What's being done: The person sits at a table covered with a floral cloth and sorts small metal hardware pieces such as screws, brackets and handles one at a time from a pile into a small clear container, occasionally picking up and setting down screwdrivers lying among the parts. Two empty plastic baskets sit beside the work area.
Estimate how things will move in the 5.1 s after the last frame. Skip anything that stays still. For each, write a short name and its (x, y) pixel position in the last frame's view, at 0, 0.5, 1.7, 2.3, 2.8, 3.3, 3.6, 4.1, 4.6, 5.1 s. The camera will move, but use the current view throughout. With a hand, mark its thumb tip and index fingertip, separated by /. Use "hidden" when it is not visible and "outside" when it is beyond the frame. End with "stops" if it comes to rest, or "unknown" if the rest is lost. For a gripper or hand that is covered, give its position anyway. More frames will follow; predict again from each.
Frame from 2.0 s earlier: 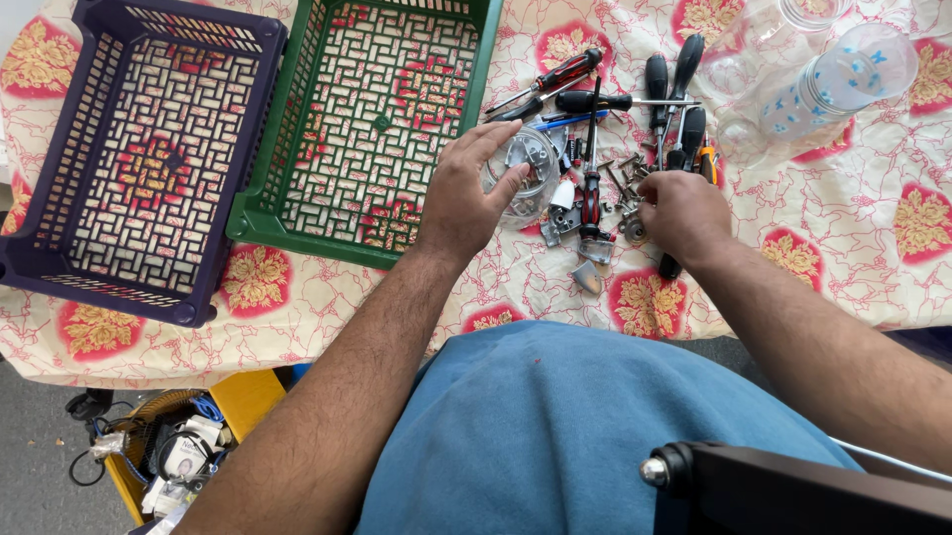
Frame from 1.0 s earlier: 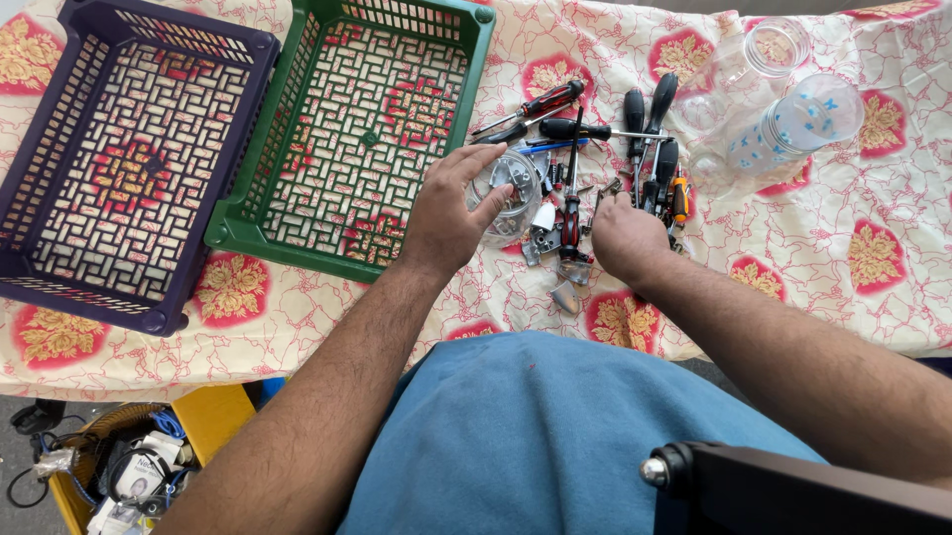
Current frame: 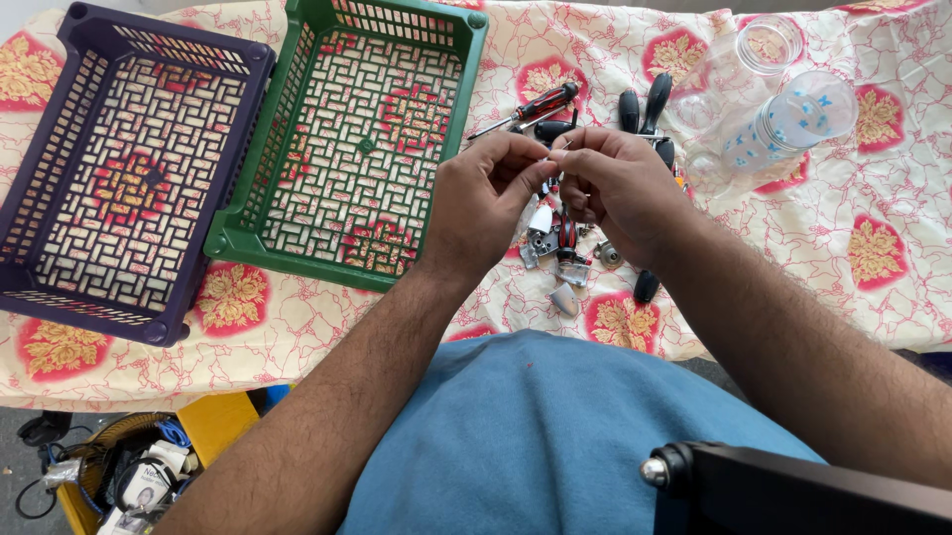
left hand: (551, 165)/(545, 163) (500, 169)/(493, 172) (486, 194)/(475, 186) (488, 188)/(484, 185) stops
right hand: (560, 153)/(557, 156) (556, 157)/(547, 164) (627, 202)/(632, 193) (632, 215)/(637, 198) (606, 232)/(609, 187) (610, 218)/(613, 204) (611, 220)/(613, 210) (638, 169)/(631, 165) (641, 172)/(634, 165) (583, 237)/(586, 221)

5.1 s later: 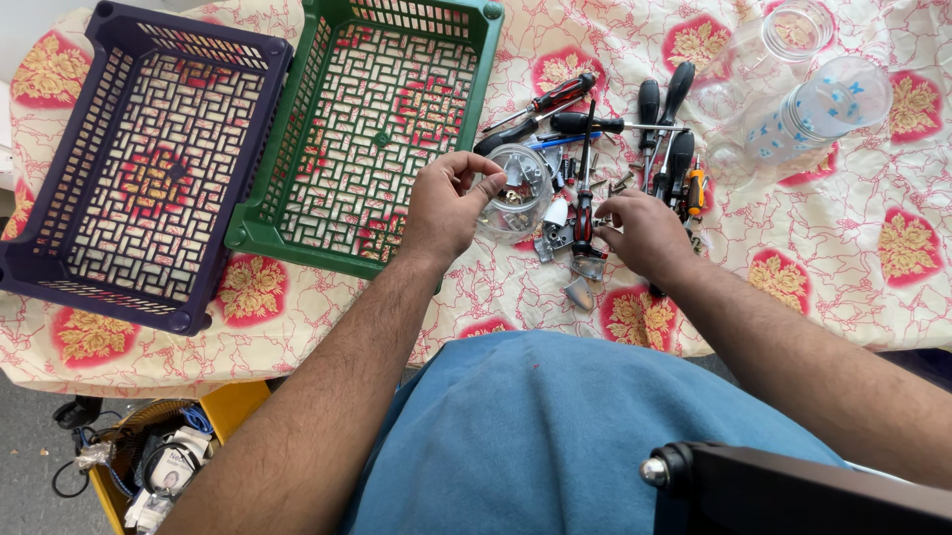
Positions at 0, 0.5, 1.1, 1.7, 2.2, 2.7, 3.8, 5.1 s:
left hand: (506, 182)/(499, 181) (505, 183)/(499, 182) (504, 184)/(498, 184) (504, 186)/(498, 185) (505, 186)/(499, 186) (504, 189)/(496, 187) (500, 187)/(492, 187) (479, 165)/(477, 175)

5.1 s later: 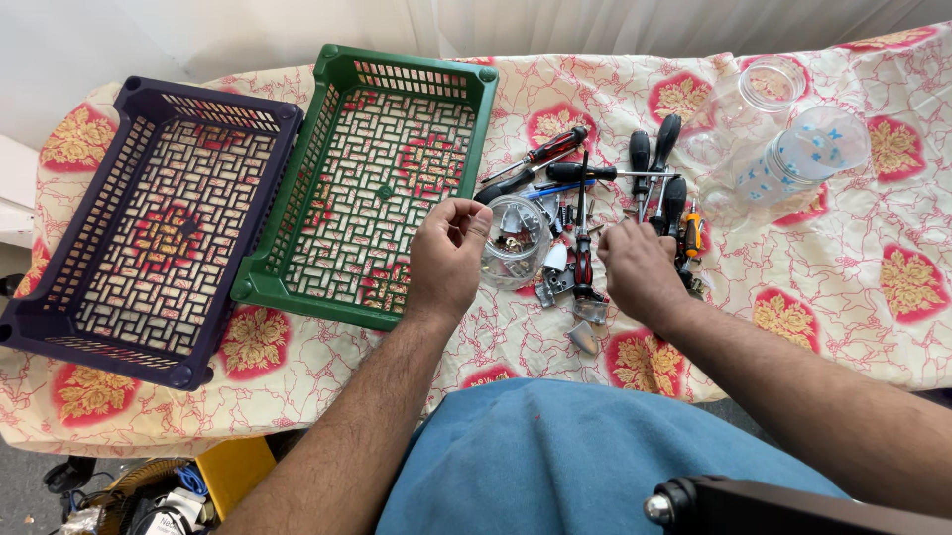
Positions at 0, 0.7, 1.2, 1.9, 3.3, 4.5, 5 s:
red and black screwdriver with dark shaft: (582, 238) (582, 238) (582, 238) (582, 238) (582, 238) (589, 211) (588, 216)
left hand: (489, 210)/(487, 218) (568, 219)/(555, 202) (514, 232)/(512, 206) (555, 232)/(549, 227) (539, 252)/(510, 189) (529, 236)/(526, 212) (527, 236)/(522, 210)
right hand: (611, 255)/(613, 258) (575, 196)/(559, 204) (599, 191)/(596, 198) (582, 228)/(570, 236) (619, 227)/(620, 228) (573, 274)/(576, 266) (577, 277)/(580, 268)

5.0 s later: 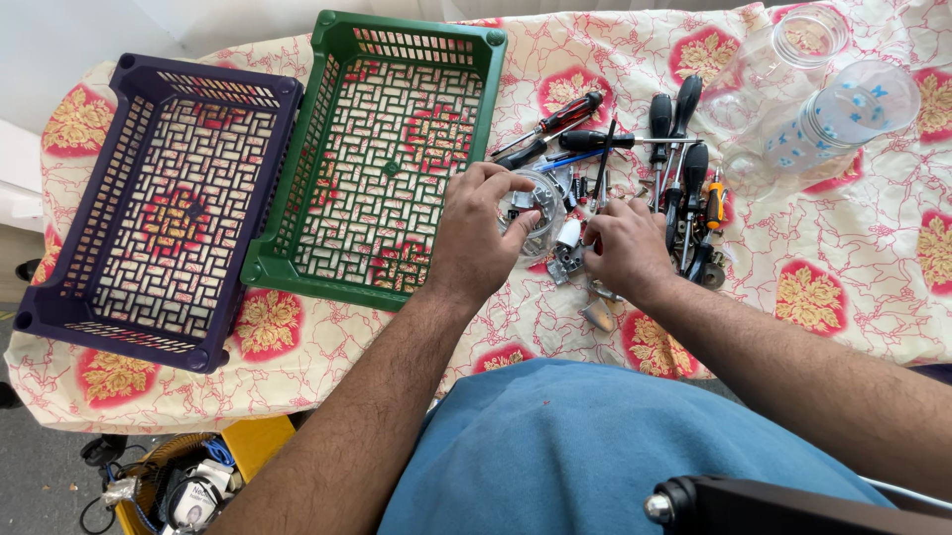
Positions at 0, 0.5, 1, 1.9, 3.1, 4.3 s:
red and black screwdriver with dark shaft: (599, 193) (608, 229) stops
small silver metal piece: hidden hidden hidden (590, 202) (562, 187) (565, 213)
left hand: (535, 217)/(529, 189) (536, 219)/(530, 190) (538, 219)/(530, 191) (537, 224)/(528, 190) (580, 199)/(582, 166) (578, 226)/(578, 200)
right hand: (589, 256)/(593, 247) (618, 203)/(593, 167) (597, 184)/(592, 175) (591, 209)/(597, 199) (593, 173)/(566, 179) (582, 212)/(565, 213)

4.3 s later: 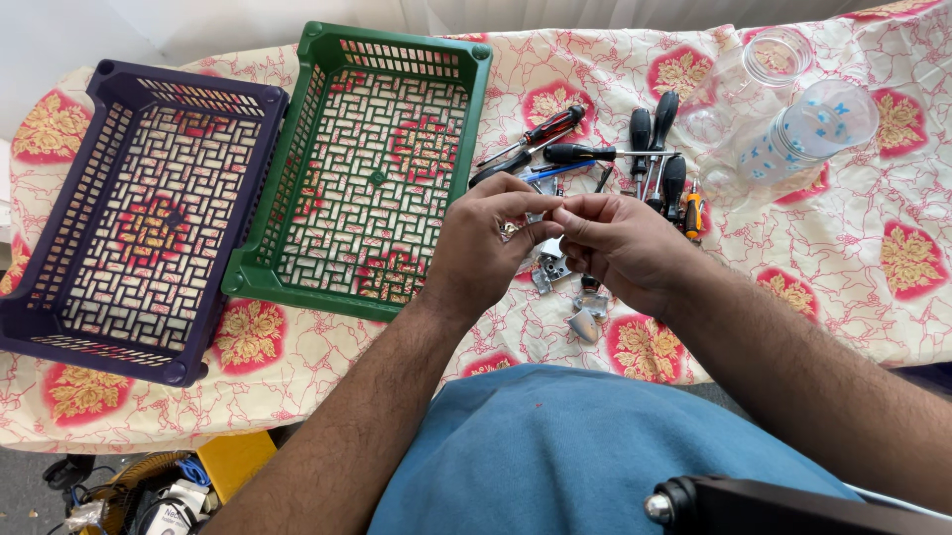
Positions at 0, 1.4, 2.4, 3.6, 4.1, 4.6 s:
left hand: (560, 227)/(560, 202) (549, 223)/(547, 219) (520, 220)/(513, 201) (564, 172)/(561, 182) (541, 175)/(536, 185) (506, 164)/(492, 169)
right hand: (564, 214)/(548, 215) (562, 225)/(557, 208) (665, 233)/(679, 232) (584, 183)/(583, 177) (589, 183)/(581, 176) (575, 193)/(568, 200)

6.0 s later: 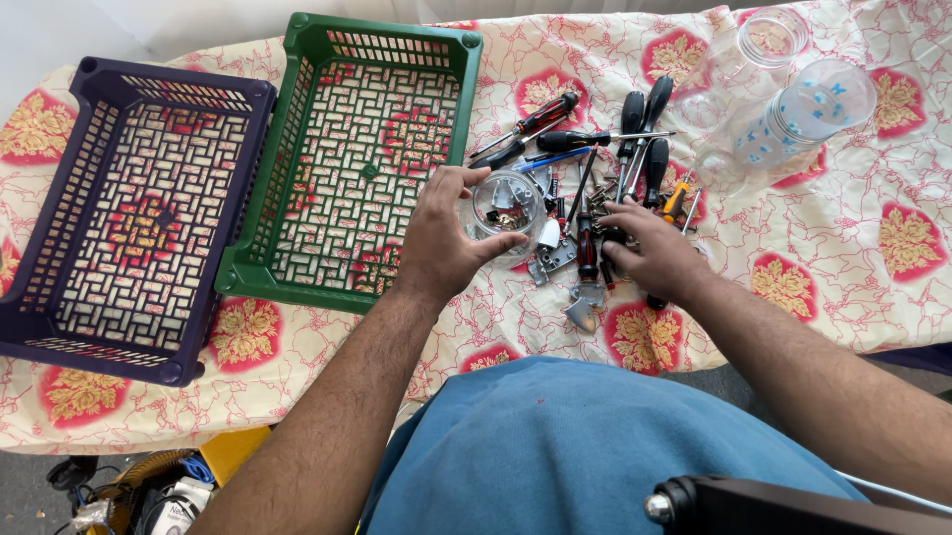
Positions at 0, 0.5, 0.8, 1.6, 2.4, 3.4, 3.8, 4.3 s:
black-handled screwdriver: (657, 297) (657, 271) (658, 269) (655, 271) hidden (645, 277) stops
small orange screwdriver: (677, 198) (693, 191) stops
right hand: (606, 249)/(601, 225) (697, 220)/(692, 209) (688, 249)/(689, 231) (658, 272)/(669, 238) (603, 254)/(602, 216) (564, 236)/(577, 187) (573, 213)/(574, 173) (564, 201)/(562, 181)

